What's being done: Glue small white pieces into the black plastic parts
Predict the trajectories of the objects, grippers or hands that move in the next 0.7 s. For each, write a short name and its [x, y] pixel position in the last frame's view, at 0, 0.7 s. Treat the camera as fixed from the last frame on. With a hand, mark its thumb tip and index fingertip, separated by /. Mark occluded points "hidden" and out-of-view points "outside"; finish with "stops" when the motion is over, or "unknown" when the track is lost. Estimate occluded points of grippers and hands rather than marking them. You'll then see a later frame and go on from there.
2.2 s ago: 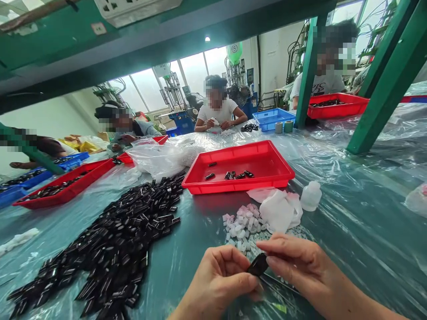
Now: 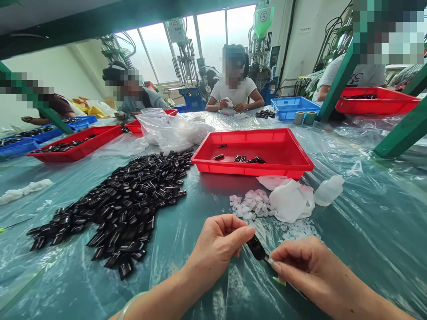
black plastic part: [256, 247] [252, 239]
left hand: [259, 225]/[251, 238] [251, 218]/[247, 232]
right hand: [272, 263]/[276, 281] [286, 279]/[287, 295]

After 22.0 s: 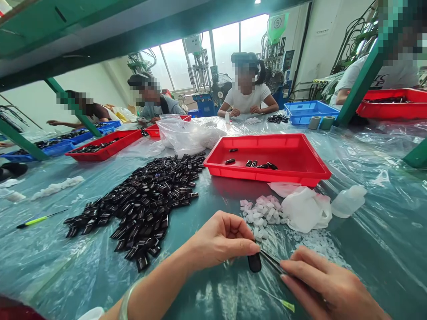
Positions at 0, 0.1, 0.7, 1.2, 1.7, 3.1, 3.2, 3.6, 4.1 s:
black plastic part: [254, 260] [259, 260] [269, 267] [271, 265] [275, 269] [282, 279] [283, 280] stops
translucent white glue bottle: [348, 202] [348, 202] [348, 202] [345, 196] [307, 239] [303, 254] [302, 254] [300, 256] [304, 255]
left hand: [264, 249]/[252, 246] [269, 253]/[257, 250] [274, 277]/[274, 272] [277, 278]/[275, 269] [284, 284]/[280, 276] [293, 297]/[285, 291] [295, 300]/[285, 296] [301, 307]/[283, 300] [301, 310]/[289, 297]
right hand: [292, 276]/[284, 280] [301, 255]/[289, 256] [317, 220]/[313, 207] [331, 191]/[332, 192] [321, 232]/[290, 220] [318, 248]/[287, 241] [318, 249]/[286, 242] [309, 247]/[287, 241] [314, 248]/[290, 244]

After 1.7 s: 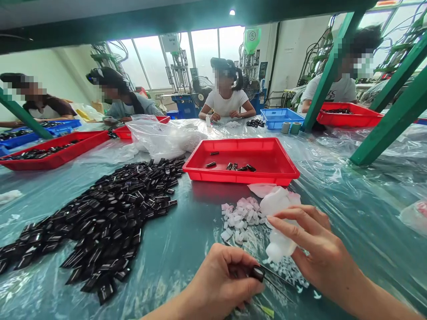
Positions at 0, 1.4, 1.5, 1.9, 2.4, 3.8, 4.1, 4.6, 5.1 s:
black plastic part: [257, 274] [263, 284] [264, 285] [266, 288] [264, 288] [266, 288] [263, 287] [262, 288] [259, 276]
translucent white glue bottle: [283, 240] [280, 255] [279, 256] [278, 258] [281, 256] [279, 253] [292, 226] [317, 194] [315, 196]
left hand: [265, 288]/[261, 281] [273, 301]/[266, 296] [275, 304]/[266, 301] [280, 310]/[265, 306] [280, 313]/[269, 301] [283, 313]/[271, 306] [270, 302]/[273, 293] [271, 296]/[273, 291] [274, 290]/[262, 278]
right hand: [295, 231]/[268, 223] [293, 247]/[266, 244] [293, 248]/[265, 245] [285, 248]/[266, 244] [289, 248]/[269, 247] [289, 240]/[266, 239] [290, 224]/[281, 208] [306, 191]/[304, 190] [308, 191]/[322, 175]

